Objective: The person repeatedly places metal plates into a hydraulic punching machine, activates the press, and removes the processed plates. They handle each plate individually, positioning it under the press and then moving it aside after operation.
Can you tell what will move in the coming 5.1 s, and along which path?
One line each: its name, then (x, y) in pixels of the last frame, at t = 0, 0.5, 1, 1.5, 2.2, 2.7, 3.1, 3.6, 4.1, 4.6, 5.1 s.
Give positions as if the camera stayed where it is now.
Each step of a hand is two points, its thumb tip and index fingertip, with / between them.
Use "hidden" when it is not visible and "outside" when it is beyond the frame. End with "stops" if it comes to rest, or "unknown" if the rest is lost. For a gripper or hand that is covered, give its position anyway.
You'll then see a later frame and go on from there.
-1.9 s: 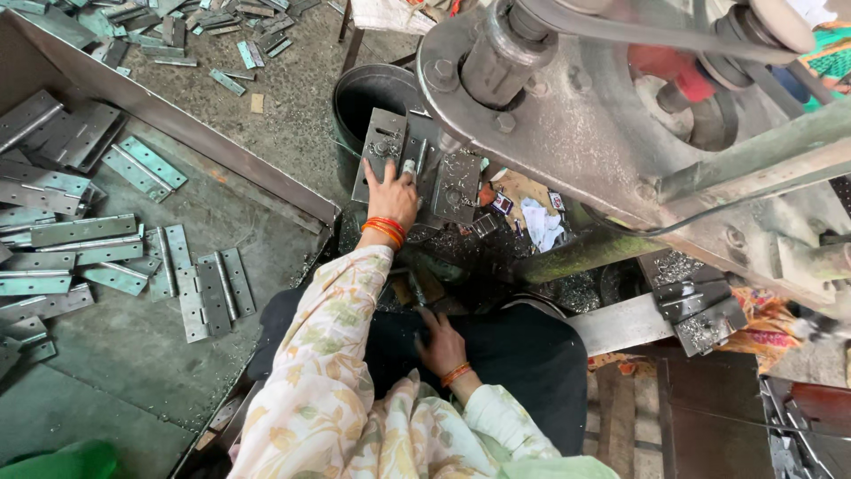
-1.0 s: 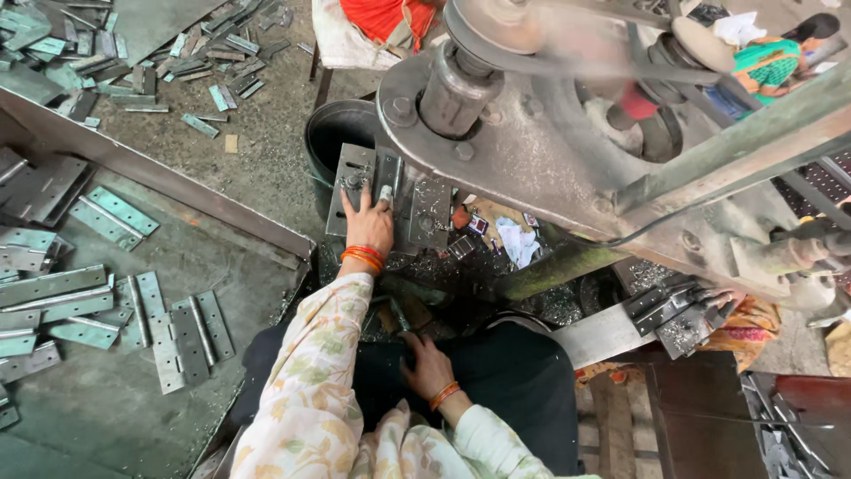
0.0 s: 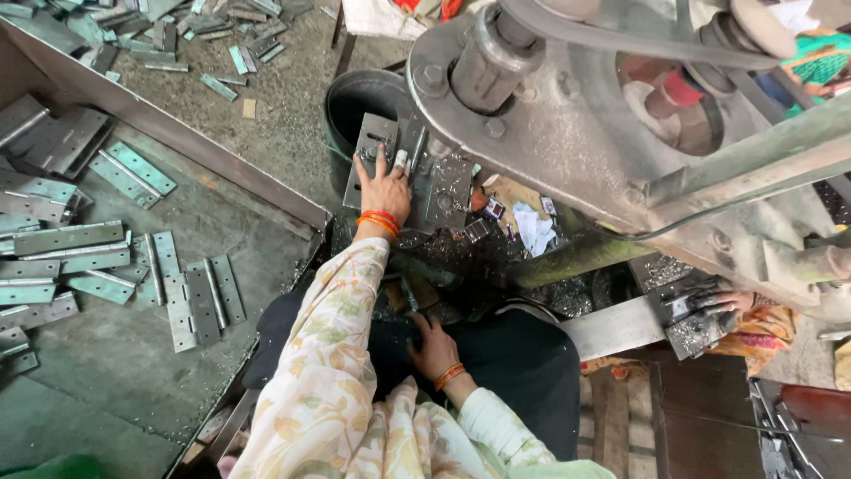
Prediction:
steel butt hinge: (419, 149) (407, 180) (407, 192) (433, 222) (404, 202) (406, 188) (409, 189) (411, 186) (410, 174) (411, 172) (419, 157)
machine lever with black grip: (415, 322) (413, 293) (409, 291) (431, 317) (431, 317) (413, 312) (414, 303) (414, 321) (417, 297) (418, 309) (417, 322)
left hand: (407, 186)/(405, 163) (396, 214)/(388, 214) (391, 217)/(390, 208) (392, 210)/(392, 198) (394, 235)/(391, 210) (390, 228)/(395, 203) (388, 227)/(395, 200) (389, 224)/(396, 202) (396, 204)/(396, 195) (397, 203)/(399, 187) (408, 189)/(409, 174)
right hand: (410, 344)/(413, 312) (412, 311)/(415, 281) (402, 304)/(412, 276) (444, 245)/(456, 228) (411, 257)/(409, 234) (409, 332)/(414, 299) (409, 322)/(415, 288) (405, 344)/(410, 313) (413, 315)/(419, 284) (412, 324)/(418, 292) (409, 343)/(412, 311)

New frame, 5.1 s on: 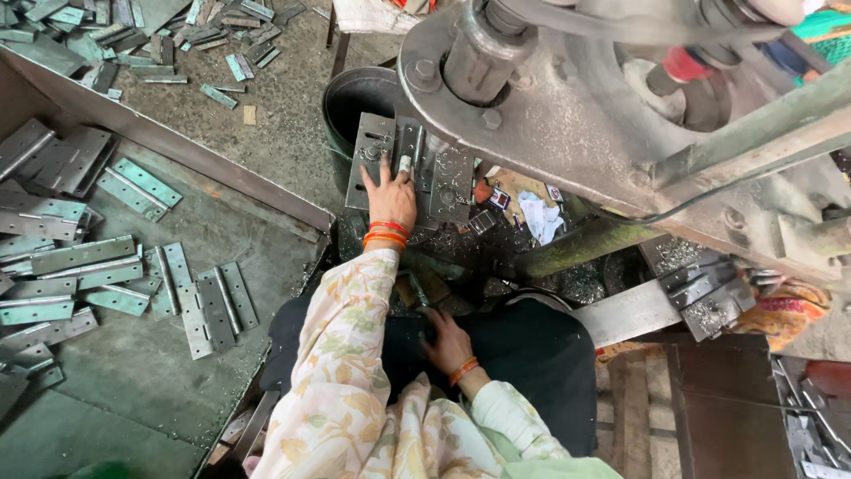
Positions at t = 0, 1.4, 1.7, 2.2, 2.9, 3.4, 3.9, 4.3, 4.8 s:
steel butt hinge: (205, 317) (205, 317) (206, 298) (189, 308) (386, 190) (405, 189) (406, 196) (409, 181) (409, 183)
machine lever with black grip: (428, 317) (426, 293) (417, 269) (413, 272) (414, 278) (417, 283) (422, 288) (427, 307) (429, 308)
left hand: (410, 185)/(410, 170) (343, 196)/(332, 165) (225, 294)/(198, 277) (207, 305)/(154, 297) (363, 232)/(368, 195) (393, 241)/(405, 207) (400, 250)/(414, 230) (396, 231)/(416, 213) (394, 204)/(391, 193)
right hand: (422, 338)/(422, 307) (420, 309)/(421, 280) (413, 281)/(417, 258) (409, 283)/(414, 261) (410, 290)/(413, 267) (411, 298)/(416, 272) (416, 305)/(414, 275) (422, 330)/(423, 295) (424, 323)/(424, 293)

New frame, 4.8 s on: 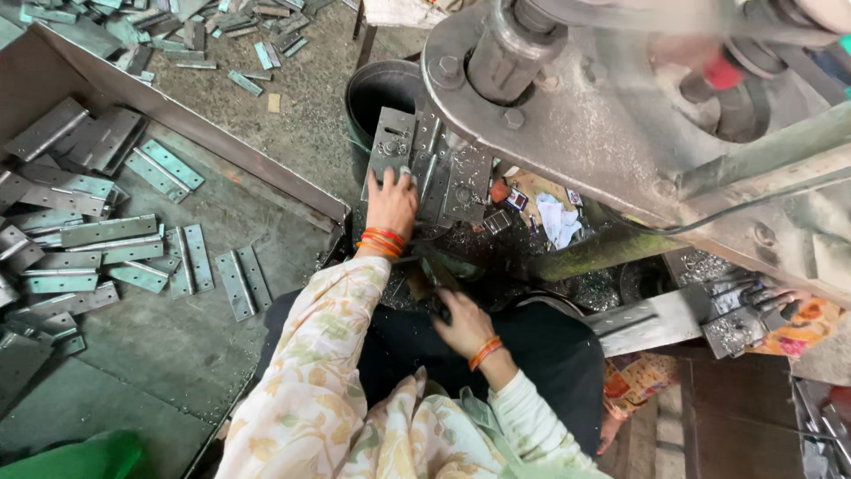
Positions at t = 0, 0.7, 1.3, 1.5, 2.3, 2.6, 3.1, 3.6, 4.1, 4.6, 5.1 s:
steel butt hinge: (428, 178) (432, 160) (435, 151) (437, 148) (437, 145) (435, 140) (425, 182) (431, 191) (468, 203) (427, 191) (432, 178)
machine lever with black grip: (440, 305) (438, 316) (442, 293) (437, 321) (438, 320) (440, 312) (438, 291) (439, 286) (464, 308) (464, 308) (441, 315)
left hand: (411, 199)/(410, 188) (423, 191)/(421, 186) (426, 182)/(426, 171) (430, 181)/(429, 173) (428, 181)/(425, 159) (428, 176)/(425, 156) (419, 216)/(414, 212) (424, 207)/(423, 198) (434, 192)/(433, 177) (425, 236)/(423, 196) (418, 213)/(426, 186)
right hand: (434, 319)/(436, 290) (431, 330)/(434, 299) (438, 307)/(442, 279) (431, 332)/(435, 300) (429, 333)/(433, 301) (435, 330)/(435, 298) (433, 307)/(437, 278) (432, 299)/(441, 268) (481, 222)/(489, 209) (441, 246)/(436, 218) (436, 329)/(441, 293)

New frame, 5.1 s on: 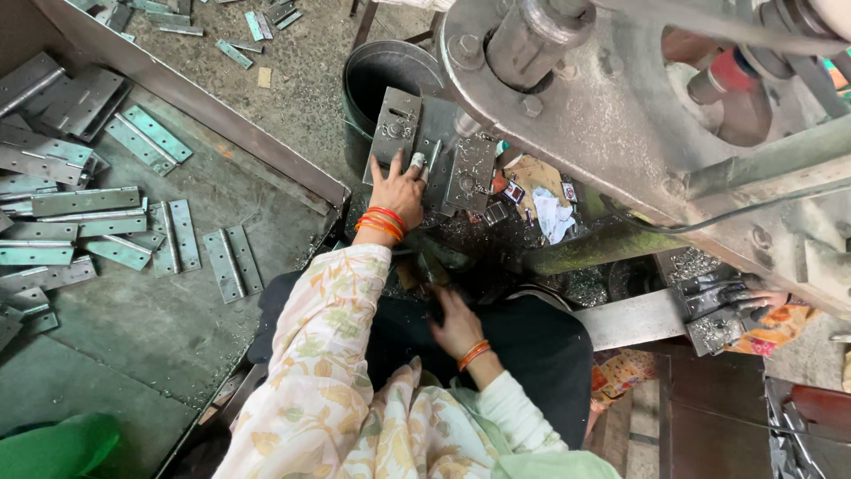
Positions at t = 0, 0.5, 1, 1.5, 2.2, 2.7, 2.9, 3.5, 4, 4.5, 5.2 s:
steel butt hinge: (432, 164) (432, 160) (433, 147) (440, 133) (439, 127) stops
steel butt hinge: (233, 262) (233, 262) (233, 262) (233, 262) (233, 262) (233, 262) (233, 262) (231, 253) (241, 282) (237, 287) (350, 176)
machine lever with black grip: (433, 303) (439, 286) (429, 307) (433, 290) (437, 281) (430, 305) (429, 299) (429, 269) (426, 271) (422, 268) (420, 274)
left hand: (414, 200)/(423, 172) (420, 188)/(417, 178) (421, 182)/(417, 172) (432, 166)/(428, 164) (428, 171)/(423, 154) (429, 169)/(422, 152) (403, 165)/(394, 135) (240, 266)/(209, 240) (238, 297)/(205, 243) (235, 292)/(216, 252) (320, 180)/(312, 139)
right hand: (427, 318)/(434, 281) (432, 299)/(436, 270) (422, 323)/(425, 288) (429, 310)/(432, 277) (432, 296)/(436, 266) (422, 318)/(425, 292) (420, 315)/(423, 284) (421, 281)/(424, 258) (418, 283)/(421, 260) (413, 281)/(417, 258) (410, 289)/(416, 262)

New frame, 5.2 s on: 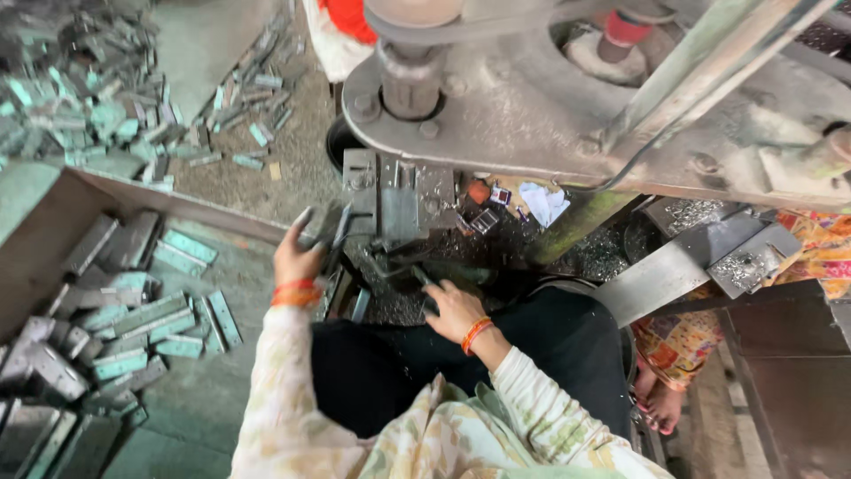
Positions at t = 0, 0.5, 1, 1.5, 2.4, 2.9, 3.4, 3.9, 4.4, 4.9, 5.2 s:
steel butt hinge: (334, 233) (397, 220) (402, 215) (405, 206) (407, 198) (402, 188) (404, 184) (408, 171) (403, 171) (405, 168) (401, 161)
machine lever with black grip: (429, 298) (434, 306) (438, 308) (447, 319) (452, 326) (445, 298) (453, 324) (454, 326) (450, 307) (454, 327) (451, 314)
left hand: (323, 244)/(307, 213) (408, 263)/(393, 231) (394, 249)/(399, 223) (398, 242)/(406, 213) (408, 241)/(410, 207) (408, 212)/(405, 195) (409, 212)/(405, 201) (414, 200)/(415, 189) (411, 207)/(408, 191) (409, 197)/(406, 182) (408, 193)/(404, 178)
right hand: (426, 314)/(426, 289) (432, 324)/(430, 295) (438, 329)/(435, 296) (449, 339)/(443, 309) (450, 341)/(446, 316) (451, 316)/(450, 288) (454, 339)/(448, 312) (454, 337)/(450, 310) (451, 320)/(449, 294) (451, 342)/(446, 318) (453, 331)/(449, 304)

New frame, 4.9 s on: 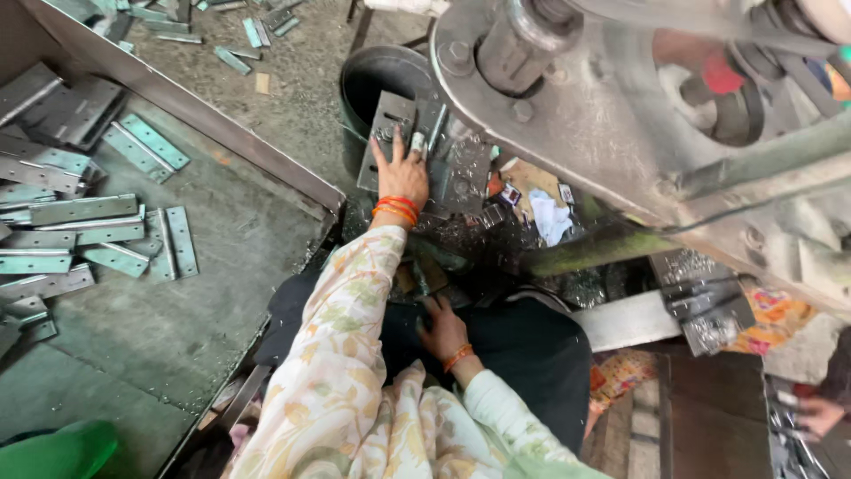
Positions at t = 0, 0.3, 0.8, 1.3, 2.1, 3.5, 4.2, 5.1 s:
steel butt hinge: (435, 133) (434, 124) (419, 180) (422, 183) (445, 199) (423, 157) (429, 143) (434, 126)
machine lever with black grip: (427, 310) (428, 297) (425, 281) (426, 280) (454, 303) (431, 277) (434, 280) (438, 284)
left hand: (422, 164)/(421, 146) (423, 160)/(421, 142) (413, 215)/(411, 203) (431, 219)/(430, 206) (400, 176)/(409, 143) (410, 192)/(409, 181) (418, 176)/(416, 171) (424, 173)/(418, 168)
right hand: (418, 323)/(419, 298) (424, 313)/(427, 286) (421, 297)/(422, 269) (420, 294)/(422, 266) (463, 227)/(466, 217) (428, 297)/(432, 267) stops

